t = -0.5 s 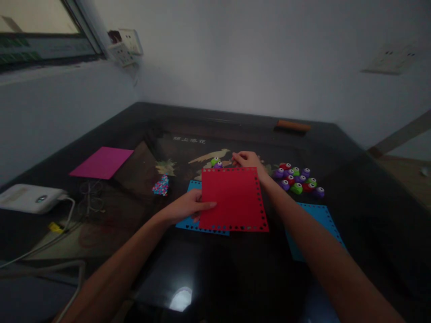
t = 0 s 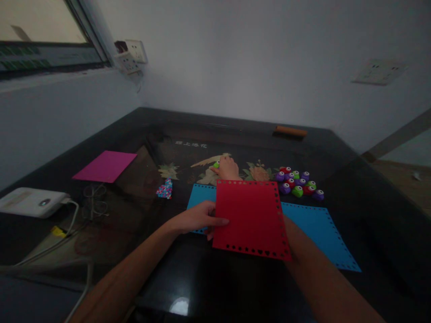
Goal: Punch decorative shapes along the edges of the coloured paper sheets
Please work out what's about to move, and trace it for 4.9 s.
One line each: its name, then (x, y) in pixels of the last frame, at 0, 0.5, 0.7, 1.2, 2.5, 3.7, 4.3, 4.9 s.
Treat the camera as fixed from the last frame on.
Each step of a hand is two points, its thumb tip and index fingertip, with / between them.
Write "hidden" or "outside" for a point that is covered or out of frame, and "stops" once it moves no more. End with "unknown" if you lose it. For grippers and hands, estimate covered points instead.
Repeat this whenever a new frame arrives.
red paper sheet: (251, 217) (254, 224) (259, 227) (255, 203) (244, 180) (237, 189) stops
green craft punch: (218, 164) (217, 162) (224, 161) hidden (261, 220) (258, 222) stops
left hand: (232, 224)/(227, 229) (236, 232)/(228, 236) (238, 235)/(231, 240) (241, 218)/(235, 225) (244, 207)/(241, 215) (242, 214)/(239, 211) (243, 213)/(242, 213) (242, 216)/(242, 216)

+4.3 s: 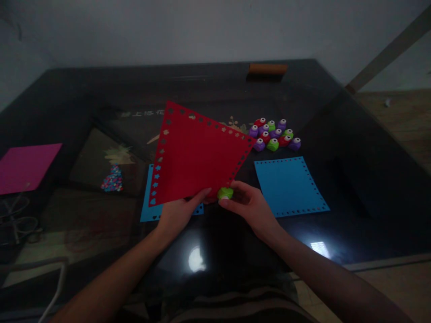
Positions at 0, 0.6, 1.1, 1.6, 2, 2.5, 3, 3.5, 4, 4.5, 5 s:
red paper sheet: (197, 160) (198, 160) (199, 161) (200, 162) (200, 161) (203, 162) (201, 158) (200, 159) (197, 159) (188, 151) (184, 147)
green craft punch: (226, 193) (226, 194) (227, 195) (226, 194) (226, 194) (226, 194) (227, 194) (226, 193) (224, 192) (226, 187) (230, 185)
right hand: (219, 204)/(220, 189) (219, 203)/(221, 191) (218, 203)/(219, 191) (219, 202)/(219, 191) (219, 200)/(219, 190) (220, 200)/(219, 191) (220, 200)/(221, 190) (219, 200)/(221, 190) (218, 202)/(219, 188) (223, 193)/(221, 180) (237, 176)/(223, 183)

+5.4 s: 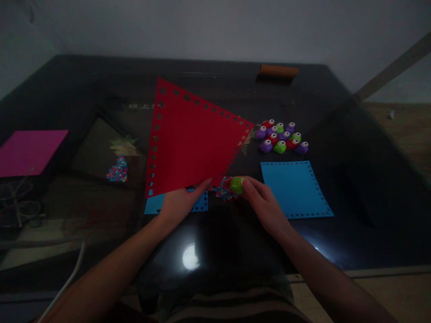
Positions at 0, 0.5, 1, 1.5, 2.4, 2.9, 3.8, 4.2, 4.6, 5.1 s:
red paper sheet: (193, 142) (193, 142) (194, 141) (195, 141) (203, 139) (209, 143) (215, 147) (217, 148) (234, 161) (264, 182)
green craft punch: (237, 185) (234, 189) (228, 196) (229, 203) (259, 173) (276, 162) (254, 134) (256, 136) (257, 137) (260, 138)
left hand: (209, 179)/(210, 185) (209, 179)/(210, 185) (208, 179)/(209, 184) (208, 178)/(206, 184) (208, 178)/(205, 190) (212, 181)/(207, 192) (214, 184)/(210, 192) (217, 186)/(213, 194) (224, 191)/(219, 202) (242, 203)/(240, 204)
right hand: (242, 179)/(229, 180) (235, 187)/(226, 186) (226, 203)/(221, 190) (226, 215)/(221, 197) (254, 181)/(255, 161) (266, 169)/(270, 155) (250, 139)/(249, 131) (254, 139)/(253, 130) (297, 167)/(289, 164) (294, 186)/(289, 176)

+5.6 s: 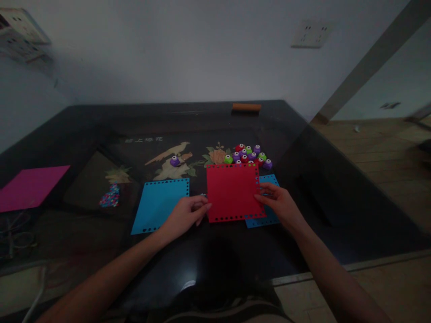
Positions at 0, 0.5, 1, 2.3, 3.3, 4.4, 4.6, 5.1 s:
red paper sheet: (234, 192) (234, 191) (250, 189) (265, 196) (264, 199) (259, 202) stops
left hand: (212, 204)/(208, 213) (210, 205)/(209, 214) (210, 211)/(211, 216) (239, 222)/(248, 206) (239, 221)/(250, 206) (149, 179)/(156, 175) (147, 182)/(154, 179) (157, 193)/(156, 180)
right hand: (254, 196)/(256, 187) (254, 195)/(256, 189) (269, 192)/(271, 184) (283, 197)/(282, 190) (283, 197)/(284, 191) (270, 188)/(270, 184) (231, 186)/(228, 183) (177, 194)/(181, 177)

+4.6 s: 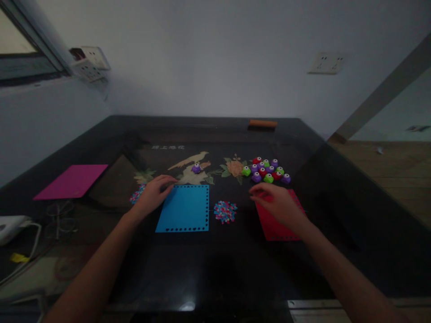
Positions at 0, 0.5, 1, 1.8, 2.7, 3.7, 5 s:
blue paper sheet: (185, 207) (185, 207) (185, 207) (187, 201) hidden (249, 184) (254, 178)
purple craft punch: (197, 168) (197, 168) (197, 168) (197, 168) (197, 168) (200, 169) (218, 194)
left hand: (174, 185)/(178, 183) (180, 197)/(180, 184) (179, 199)/(179, 185) (174, 184)/(171, 181) (186, 182)/(187, 183) (204, 174)/(202, 167) (222, 197)/(219, 192)
right hand: (252, 196)/(249, 193) (198, 199)/(202, 184) (199, 199)/(201, 185) (199, 194)/(196, 189) unknown

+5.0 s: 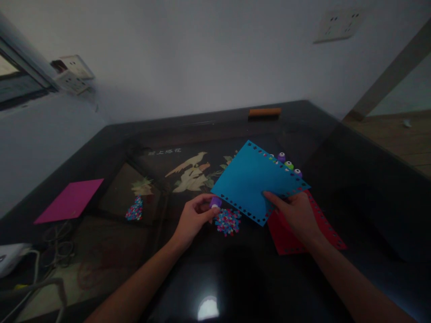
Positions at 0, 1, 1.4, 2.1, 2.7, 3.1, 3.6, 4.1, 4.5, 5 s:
blue paper sheet: (257, 181) (255, 183) (251, 187) (250, 189) stops
right hand: (263, 193)/(274, 202) (262, 194)/(268, 201) (258, 197)/(263, 201) (257, 198)/(257, 196) stops

